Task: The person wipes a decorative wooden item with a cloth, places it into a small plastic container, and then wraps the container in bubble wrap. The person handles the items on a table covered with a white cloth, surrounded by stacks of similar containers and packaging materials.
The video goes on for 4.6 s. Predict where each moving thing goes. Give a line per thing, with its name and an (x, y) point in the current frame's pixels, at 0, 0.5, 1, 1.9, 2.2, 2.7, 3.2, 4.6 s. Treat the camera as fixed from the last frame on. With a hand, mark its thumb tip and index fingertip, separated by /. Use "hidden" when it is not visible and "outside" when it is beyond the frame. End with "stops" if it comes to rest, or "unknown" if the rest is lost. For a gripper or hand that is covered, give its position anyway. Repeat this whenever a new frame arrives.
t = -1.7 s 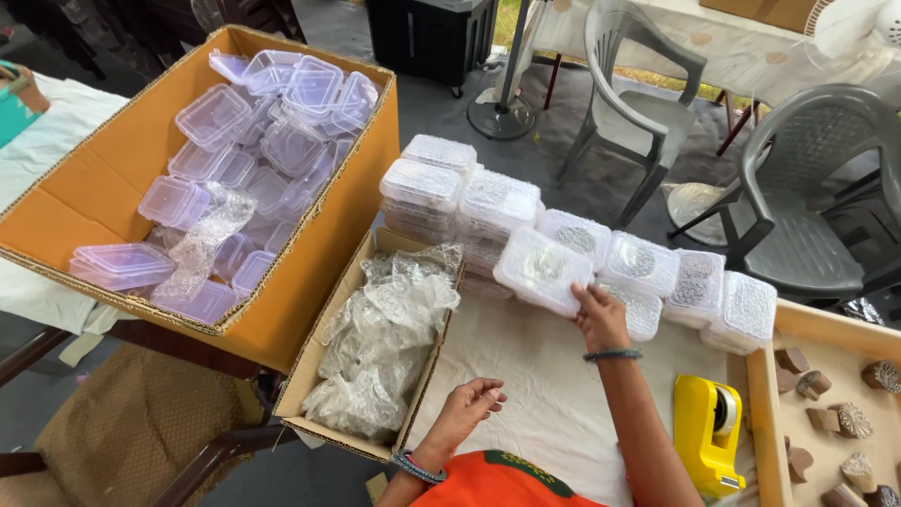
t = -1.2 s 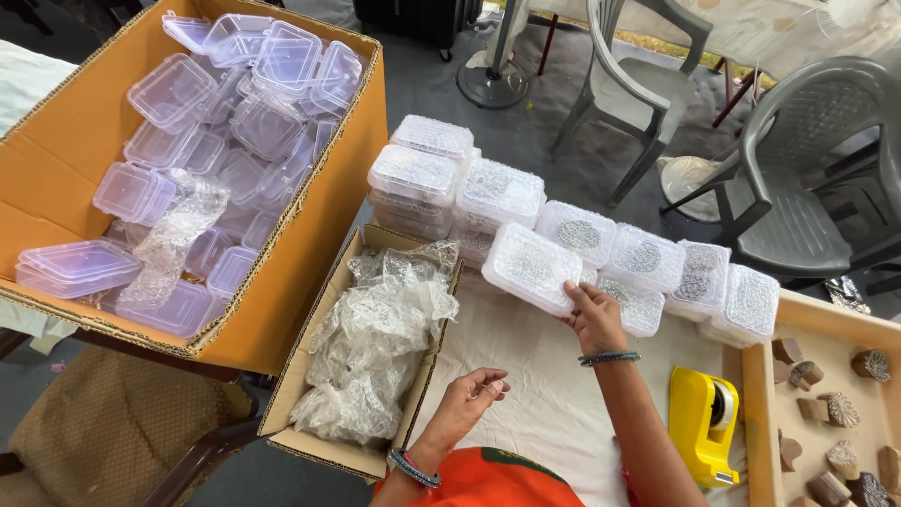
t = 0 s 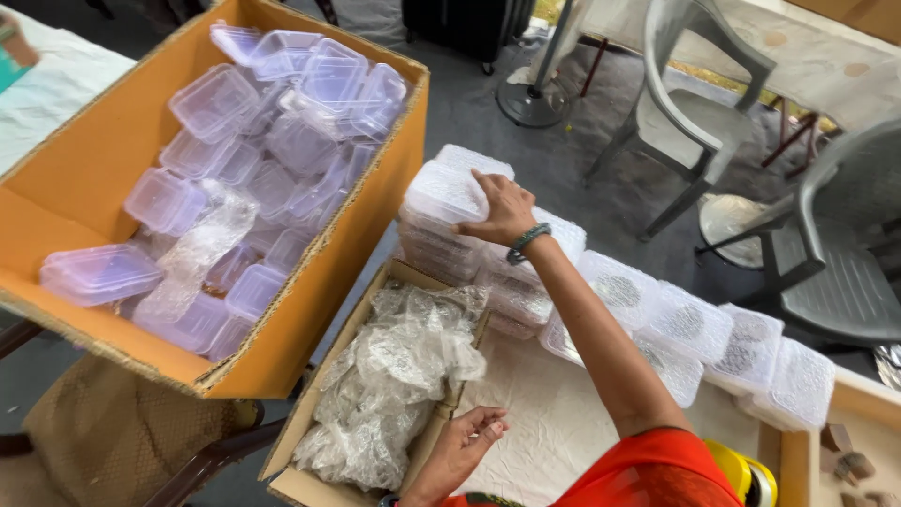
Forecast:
bubble-wrapped plastic container: (453, 197) (550, 299) (798, 387) (809, 373) (811, 373) (805, 353) stops
carved floral wooden block: (895, 501) (895, 501) (895, 501) (895, 501) (895, 501) (895, 501) (895, 501) (602, 478)
left hand: (501, 428)/(507, 418) (500, 435)/(506, 420) (643, 467)/(638, 450) (549, 448)/(548, 451) (547, 443)/(549, 450) (535, 421)/(537, 426) (538, 421)/(538, 425) (591, 442)/(611, 455)
right hand: (453, 233)/(472, 170) (554, 349)/(585, 277) (766, 419)/(835, 401) (773, 392)/(833, 390) (771, 385)/(830, 389) outside outside (592, 501)/(620, 459)

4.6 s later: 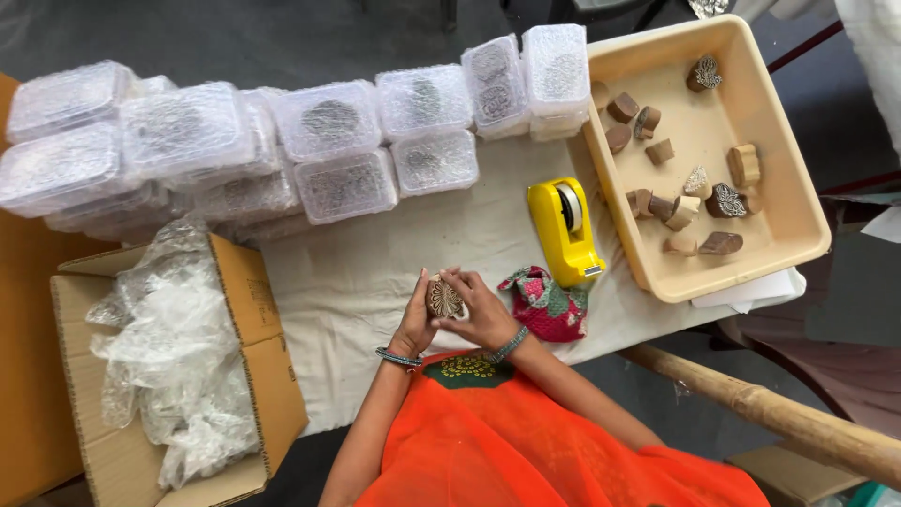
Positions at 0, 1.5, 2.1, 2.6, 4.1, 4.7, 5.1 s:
carved floral wooden block: (443, 297) (386, 300) (412, 315) (408, 293) (408, 271) (434, 289) (409, 283)
red and green patterned cloth: (546, 303) (450, 336) (432, 322) (445, 325) (435, 337) (463, 300) (441, 334)
left hand: (423, 274)/(453, 270) (360, 277)/(399, 268) (405, 281)/(423, 291) (381, 277)/(404, 269) (406, 281)/(392, 256) (434, 305)/(424, 262) (416, 290)/(390, 267)
right hand: (441, 321)/(450, 272) (452, 320)/(456, 318) (431, 291)/(444, 300) (450, 295)/(450, 284) (440, 314)/(449, 315) (472, 262)/(460, 260) (443, 306)/(447, 294)

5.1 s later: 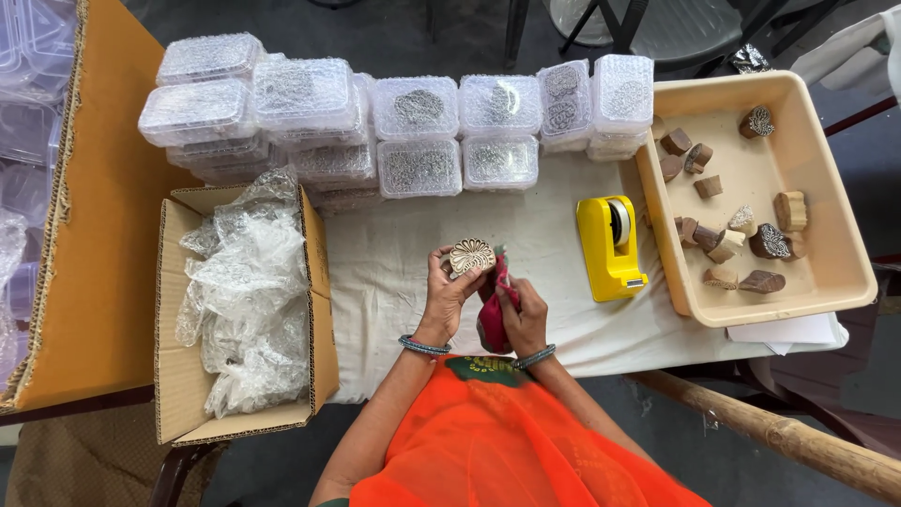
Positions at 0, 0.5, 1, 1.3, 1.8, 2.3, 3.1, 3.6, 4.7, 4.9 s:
carved floral wooden block: (472, 259) (472, 251) (485, 278) (490, 273) (496, 275) (493, 270) (489, 271) (488, 276) (497, 273) (506, 267)
red and green patterned cloth: (496, 310) (493, 315) (505, 294) (528, 283) (517, 290) (511, 287) (509, 301) (503, 279) (517, 290) (525, 277)
left hand: (475, 268)/(453, 246) (465, 257)/(454, 262) (479, 271)/(475, 260) (481, 269)/(481, 260) (479, 272)/(476, 270) (489, 279)/(481, 253) (505, 295)/(485, 251) (499, 293)/(480, 236) (505, 291)/(487, 243) (507, 291)/(496, 251)
right hand: (498, 286)/(502, 277) (506, 299)/(505, 294) (499, 278)/(505, 265) (538, 261)/(535, 259) (517, 273)/(516, 264) (507, 277)/(510, 263) (521, 281)/(508, 279) (490, 297)/(495, 281) (511, 288)/(517, 268) (528, 272)/(527, 258)

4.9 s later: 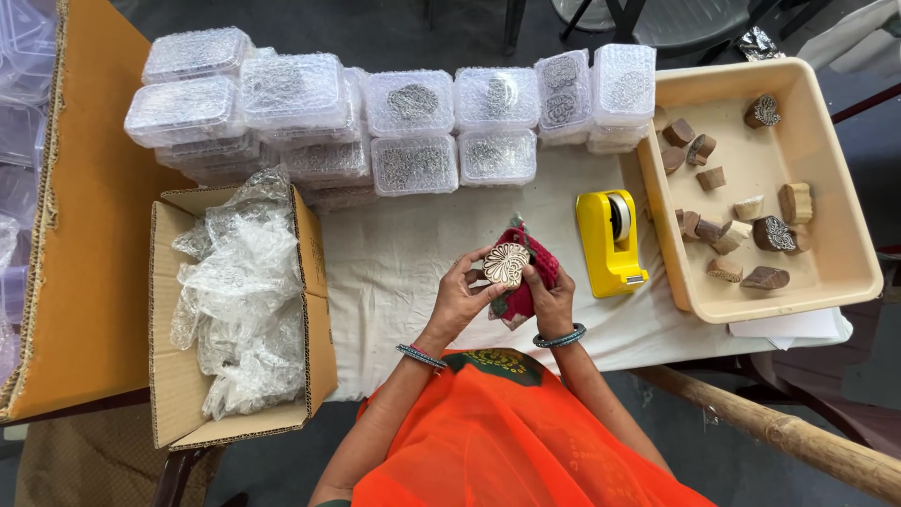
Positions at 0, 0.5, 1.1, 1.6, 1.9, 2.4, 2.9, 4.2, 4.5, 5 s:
carved floral wooden block: (505, 263) (498, 258) (490, 263) (499, 258) (505, 261) (501, 257) (489, 265) (494, 267) (521, 274) (518, 280)
red and green patterned cloth: (524, 273) (513, 284) (511, 283) (529, 279) (519, 284) (532, 286) (563, 280) (546, 280) (534, 263) (517, 289)
left hand: (505, 288)/(495, 247) (495, 281)/(478, 252) (483, 274)/(475, 243) (488, 278)/(473, 261) (489, 280)/(476, 267) (489, 273)/(479, 258) (488, 287)/(466, 260) (503, 289)/(482, 261) (528, 295)/(504, 268) (531, 297)/(502, 274)
right hand: (527, 268)/(527, 253) (510, 282)/(512, 265) (501, 288)/(513, 260) (533, 271)/(537, 254) (515, 280)/(520, 260) (530, 278)/(535, 264) (567, 278)/(574, 265) (547, 299)/(541, 277) (544, 282)/(538, 261) (530, 293)/(520, 288)

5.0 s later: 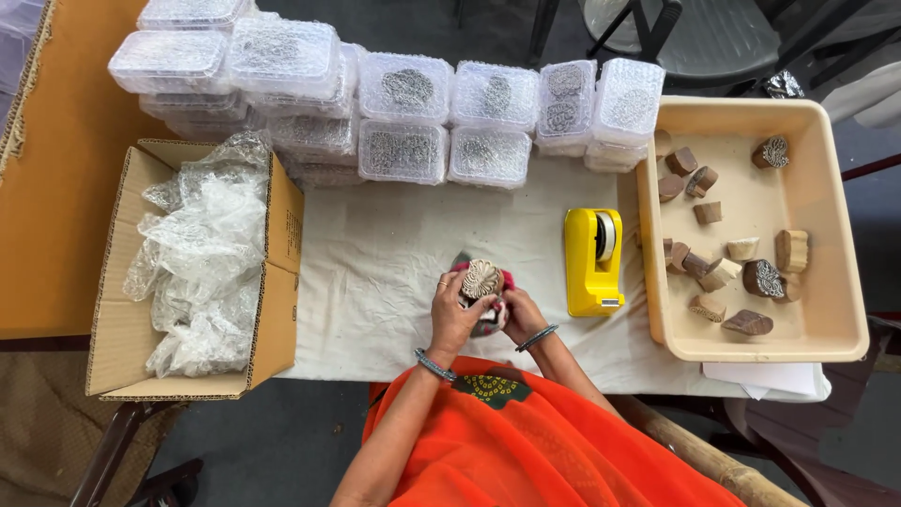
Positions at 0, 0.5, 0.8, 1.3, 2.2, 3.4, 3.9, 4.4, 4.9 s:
carved floral wooden block: (481, 279) (483, 275) (499, 261) (530, 246) (519, 243) stops
red and green patterned cloth: (490, 292) (504, 290) (528, 337) (552, 326) (545, 292) hidden hidden hidden (537, 295)
clear plastic container with hinged lid: hidden hidden hidden hidden hidden outside outside outside (431, 259)
left hand: (496, 300)/(472, 272) (493, 296)/(470, 267) (508, 281)/(487, 253) (528, 267)/(516, 233) (336, 345)/(333, 317) outside outside outside (440, 298)/(420, 238)
right hand: (502, 297)/(492, 291) (513, 302)/(512, 276) (540, 349)/(533, 324) (563, 352)/(559, 324) (548, 330)/(544, 301) unknown

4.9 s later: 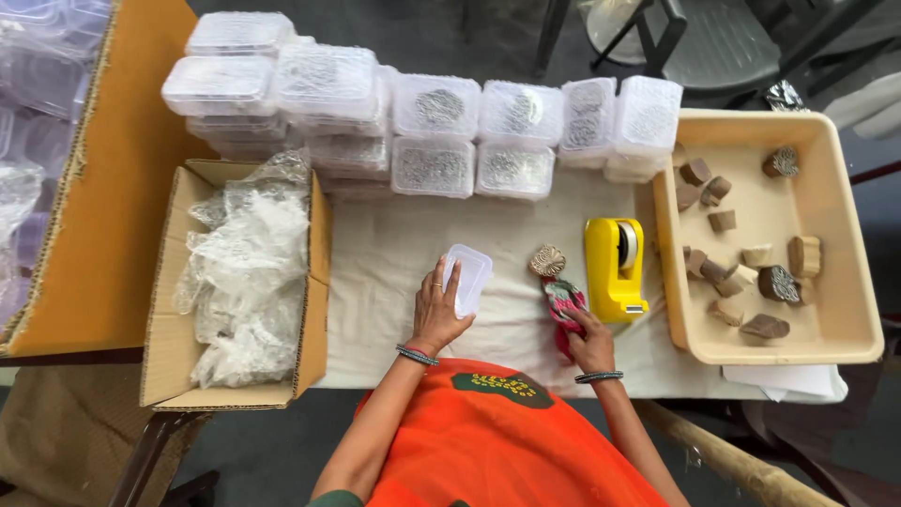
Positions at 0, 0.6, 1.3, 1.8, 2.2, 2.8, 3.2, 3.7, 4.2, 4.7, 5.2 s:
red and green patterned cloth: (566, 311) (450, 285) (520, 301) (518, 297) (469, 281) (485, 279) (480, 269) (483, 283) (504, 296) (505, 298) (518, 273)
clear plastic container with hinged lid: (465, 279) (473, 272) (468, 279) (462, 273) (450, 295) (463, 289) (479, 283) (473, 279) (474, 289) (462, 287) (443, 263)
left hand: (473, 317)/(455, 259) (468, 320)/(438, 283) (480, 311)/(447, 268) (441, 284)/(440, 283) (440, 289)/(443, 293) (443, 279)/(450, 288) (443, 273)/(459, 268) (445, 269)/(463, 267) (440, 259)/(456, 261) (415, 249)/(438, 247) (435, 264)/(444, 258)
right hand: (571, 334)/(564, 309) (467, 311)/(454, 291) (518, 313)/(524, 289) (517, 320)/(521, 292) (460, 288)/(463, 264) (484, 287)/(492, 259) (477, 282)/(479, 251) (481, 289)/(491, 266) (509, 293)/(510, 274) (500, 294)/(509, 280) (508, 278)/(516, 260)

